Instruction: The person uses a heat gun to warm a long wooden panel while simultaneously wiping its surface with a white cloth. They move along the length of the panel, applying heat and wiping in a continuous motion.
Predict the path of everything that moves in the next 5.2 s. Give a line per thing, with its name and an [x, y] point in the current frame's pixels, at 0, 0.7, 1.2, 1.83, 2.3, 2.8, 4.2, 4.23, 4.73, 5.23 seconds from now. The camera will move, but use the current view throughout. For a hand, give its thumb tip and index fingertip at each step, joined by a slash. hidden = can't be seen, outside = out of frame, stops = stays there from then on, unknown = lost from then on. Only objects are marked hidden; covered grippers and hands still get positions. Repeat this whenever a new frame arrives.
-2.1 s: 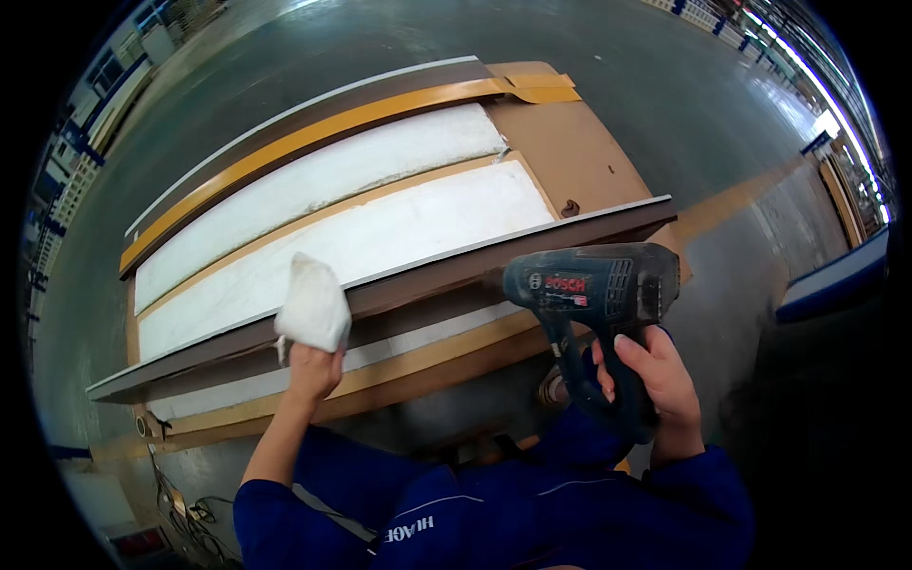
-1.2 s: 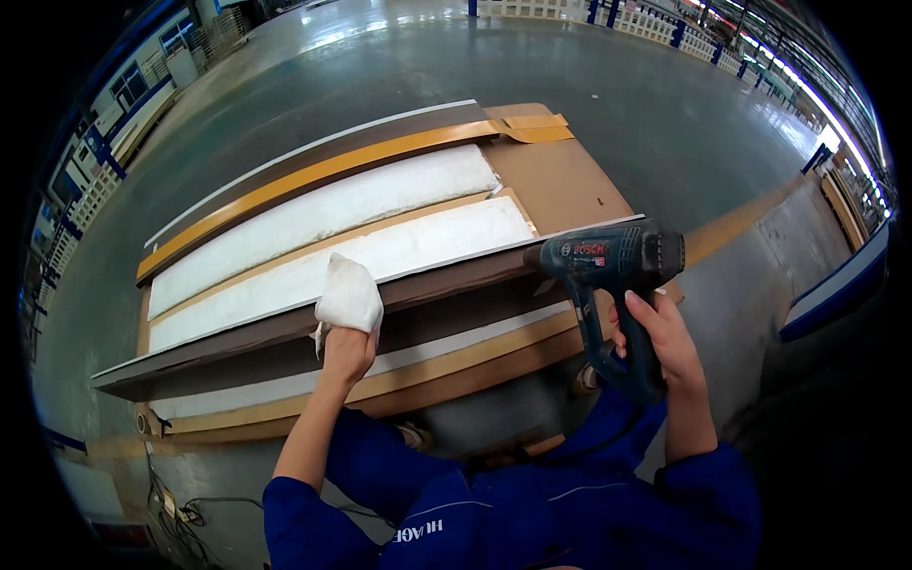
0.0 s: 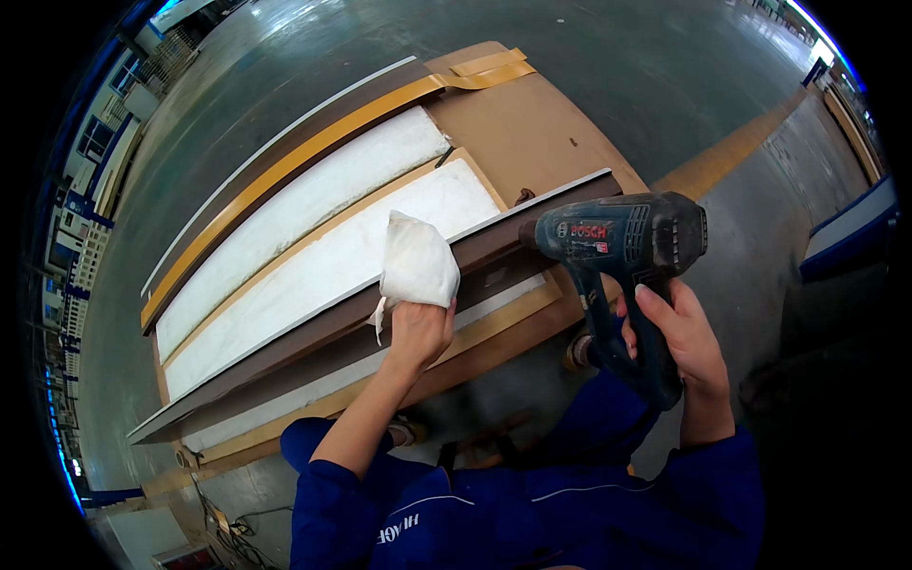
blue Bosch heat gun: [621, 254] [671, 237] [669, 229] [630, 230] [657, 231] [709, 258] [731, 271] [734, 269] [742, 270] [690, 232]
white cloth: [418, 264] [479, 232] [360, 298] [311, 338] [300, 297] [445, 259] [533, 202] [540, 201] [544, 199] [379, 285]
left hand: [452, 302]/[444, 279] [509, 274]/[502, 252] [388, 334]/[381, 311] [269, 364]/[272, 343] [311, 314]/[301, 297] [474, 293]/[477, 265] [560, 242]/[561, 224] [565, 240]/[566, 223] [563, 241]/[564, 228] [411, 325]/[410, 296]
right hand: [640, 287]/[631, 290] [684, 269]/[668, 269] [683, 261]/[671, 266] [650, 263]/[639, 269] [681, 257]/[663, 259] [726, 288]/[706, 286] [744, 303]/[724, 300] [746, 303]/[726, 300] [747, 305]/[727, 303] [707, 270]/[689, 271]

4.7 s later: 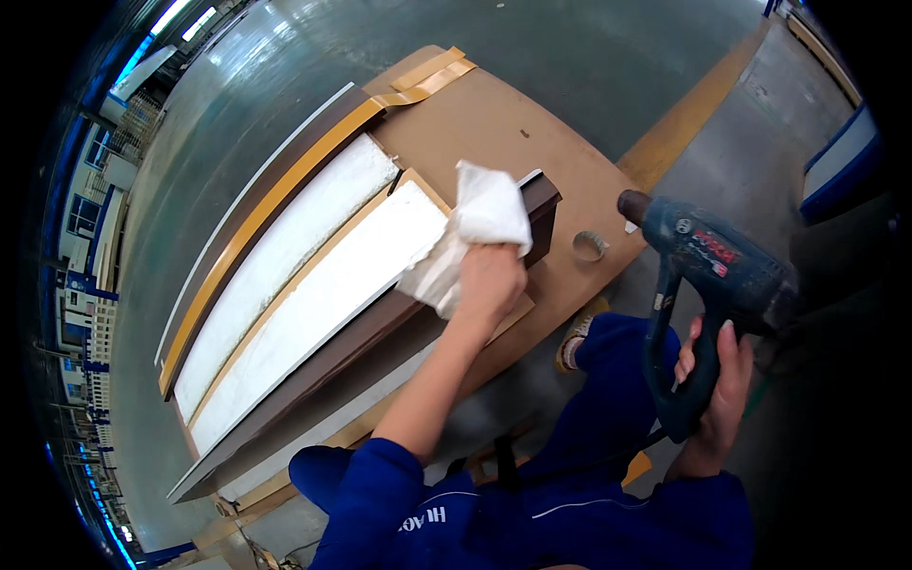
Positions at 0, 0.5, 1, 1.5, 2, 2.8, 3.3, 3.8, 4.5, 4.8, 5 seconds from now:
blue Bosch heat gun: [715, 268] [617, 258] [489, 255] [535, 242] [694, 251] [611, 261] [690, 259] [727, 260] [735, 287] [659, 316] [583, 336]
white cloth: [479, 221] [335, 345] [332, 352] [393, 303] [457, 246] [322, 361] [430, 261] [484, 218] [430, 253] [303, 370] [272, 400]
left hand: [508, 262]/[507, 246] [374, 377]/[366, 350] [367, 388]/[363, 367] [429, 343]/[427, 319] [488, 288]/[489, 271] [352, 395]/[347, 374] [464, 299]/[468, 276] [512, 255]/[515, 235] [458, 297]/[459, 278] [337, 394]/[327, 373] [304, 420]/[297, 407]
right hand: [726, 312]/[700, 314] [645, 308]/[627, 306] [508, 292]/[526, 294] [564, 282]/[567, 286] [722, 294]/[699, 289] [643, 306]/[624, 301] [717, 303]/[691, 295] [750, 305]/[729, 294] [752, 333]/[731, 320] [688, 366]/[661, 361] [613, 379]/[595, 374]

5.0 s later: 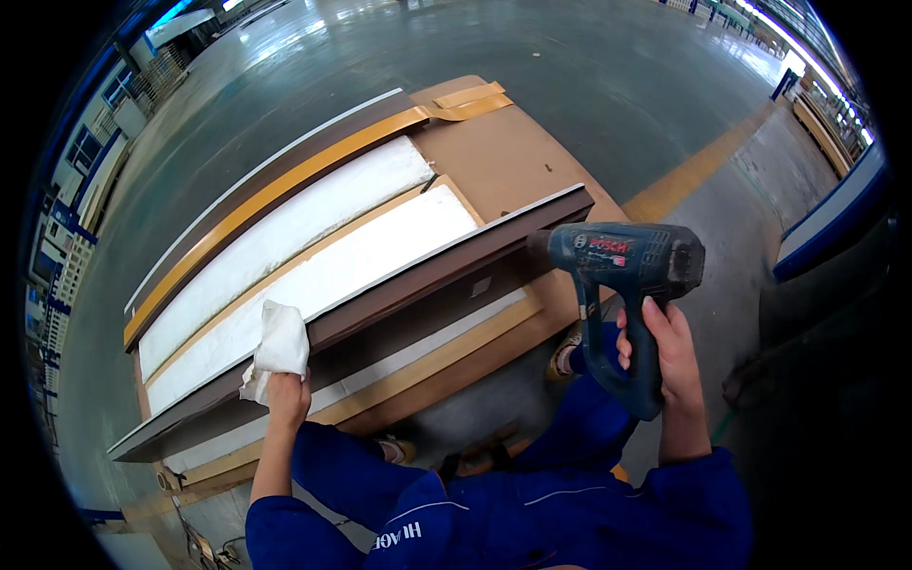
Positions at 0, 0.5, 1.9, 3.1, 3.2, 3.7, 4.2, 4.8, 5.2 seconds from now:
blue Bosch heat gun: [627, 269] [604, 264] [711, 258] [418, 295] [388, 304] [382, 301] [489, 281] [546, 262] [567, 256]
white cloth: [279, 345] [357, 303] [546, 208] [224, 388] [211, 391] [247, 384] [313, 346] [352, 318] [391, 294]
left hand: [309, 372]/[304, 358] [381, 343]/[382, 325] [567, 240]/[566, 233] [252, 408]/[244, 392] [239, 410]/[231, 396] [276, 395]/[266, 376] [341, 362]/[332, 341] [378, 336]/[371, 312] [418, 316]/[411, 290]
right hand: [648, 298]/[632, 303] [622, 297]/[609, 301] [725, 303]/[707, 293] [452, 320]/[450, 318] [418, 330]/[420, 327] [406, 328]/[413, 321] [527, 308]/[517, 311] [580, 286]/[565, 288] [600, 283]/[583, 282]

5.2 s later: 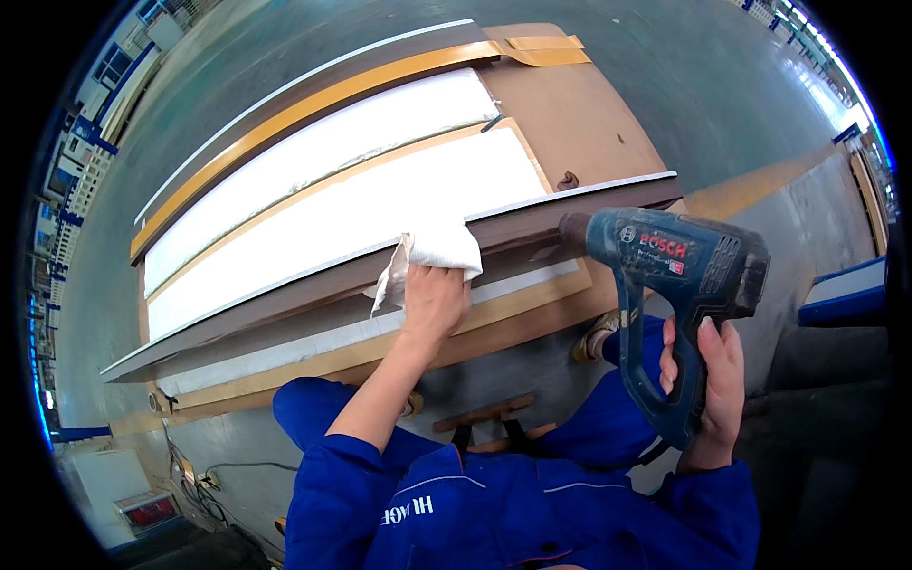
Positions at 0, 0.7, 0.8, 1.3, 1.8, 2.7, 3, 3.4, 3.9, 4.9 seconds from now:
blue Bosch heat gun: [677, 271] [709, 277] [717, 279] [683, 277] [680, 275] [715, 274] [719, 275] [727, 278] [747, 307] [357, 338]
white cloth: [437, 247] [506, 225] [503, 223] [291, 284] [351, 267] [501, 212] [527, 205] [578, 192] [615, 183] [193, 346]
left hand: [464, 278]/[463, 247] [524, 256]/[522, 234] [519, 254]/[518, 235] [322, 311]/[313, 286] [383, 297]/[377, 272] [527, 250]/[528, 223] [552, 245]/[553, 217] [600, 230]/[602, 207] [631, 218]/[631, 201] [219, 353]/[205, 341]
right hand: [707, 318]/[683, 305] [732, 325]/[712, 310] [738, 327]/[717, 314] [711, 324]/[686, 311] [706, 320]/[683, 309] [722, 310]/[705, 306] [722, 312]/[705, 307] [726, 315]/[712, 307] [747, 346]/[732, 332] [408, 406]/[411, 385]

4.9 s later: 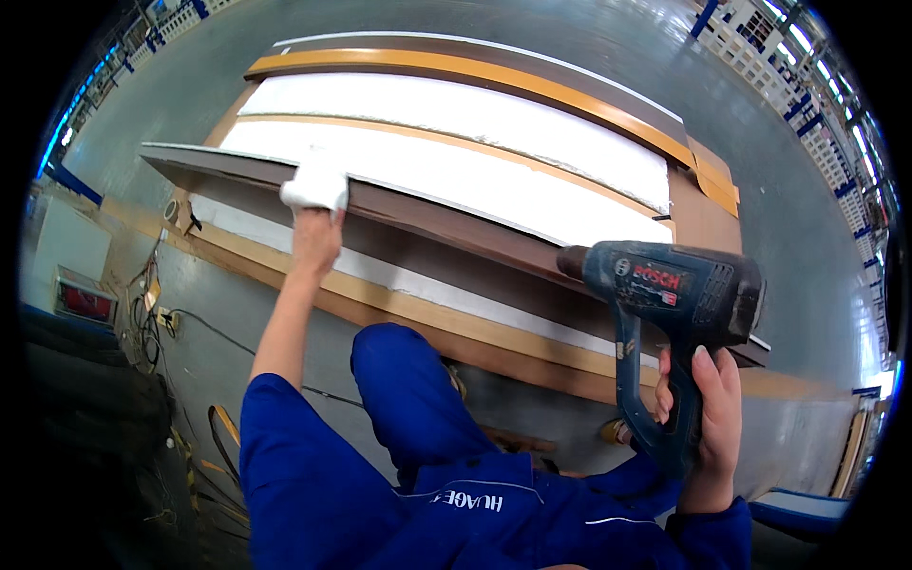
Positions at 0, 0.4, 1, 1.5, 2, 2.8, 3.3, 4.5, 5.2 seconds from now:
blue Bosch heat gun: [670, 299] [595, 229] [637, 267] [685, 304] [714, 331] [737, 363] [746, 377] [765, 397] [594, 271]
white cloth: [316, 185] [298, 186] [389, 215] [422, 225] [475, 245] [575, 261] [620, 272] [486, 318] [385, 399]
left hand: [341, 212]/[332, 190] [324, 207]/[316, 196] [415, 248]/[414, 230] [446, 262]/[448, 241] [482, 281]/[490, 266] [558, 304]/[576, 290] [604, 313]/[620, 300] [492, 340]/[490, 307] [400, 386]/[417, 372]
right hand: [701, 348]/[679, 342] [639, 272]/[617, 283] [678, 306]/[655, 327] [714, 343]/[692, 355] [733, 372]/[713, 375] [749, 397]/[734, 389] [750, 406]/[737, 403] [762, 437]/[748, 424] [603, 323]/[579, 326]

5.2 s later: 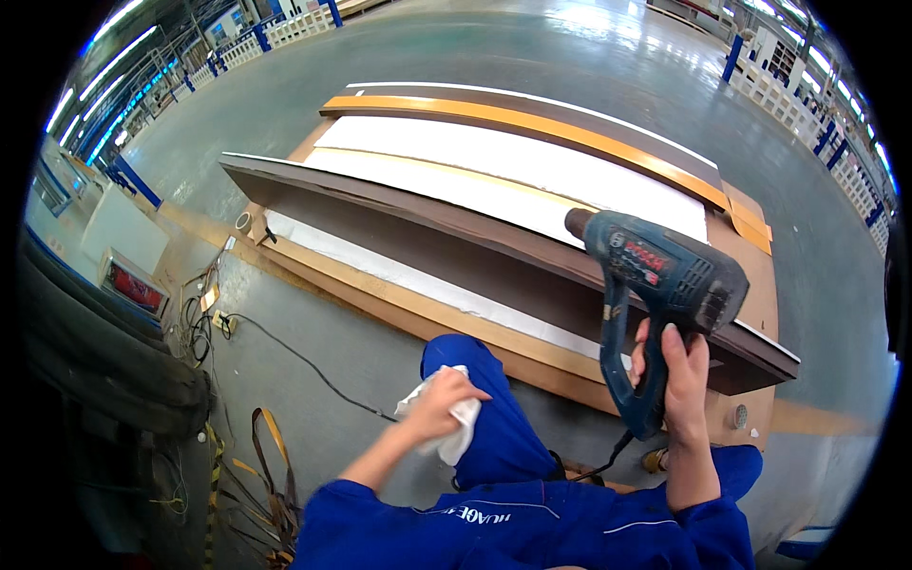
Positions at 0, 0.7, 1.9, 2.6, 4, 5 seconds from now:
blue Bosch heat gun: [660, 278] [626, 308] [696, 390] [714, 407] [764, 420] [789, 441]
white cloth: [445, 419] [407, 220] [494, 260] [552, 280] [658, 323] [727, 351]
left hand: [462, 409]/[482, 395] [417, 196]/[434, 189] [508, 237]/[522, 228] [575, 264]/[592, 246] [677, 306]/[692, 283] [746, 335]/[757, 313]
right hand: [669, 323]/[647, 332] [624, 352]/[615, 344] [672, 436]/[679, 418] [689, 449]/[695, 432] [743, 445]/[743, 437] [771, 457]/[773, 450]

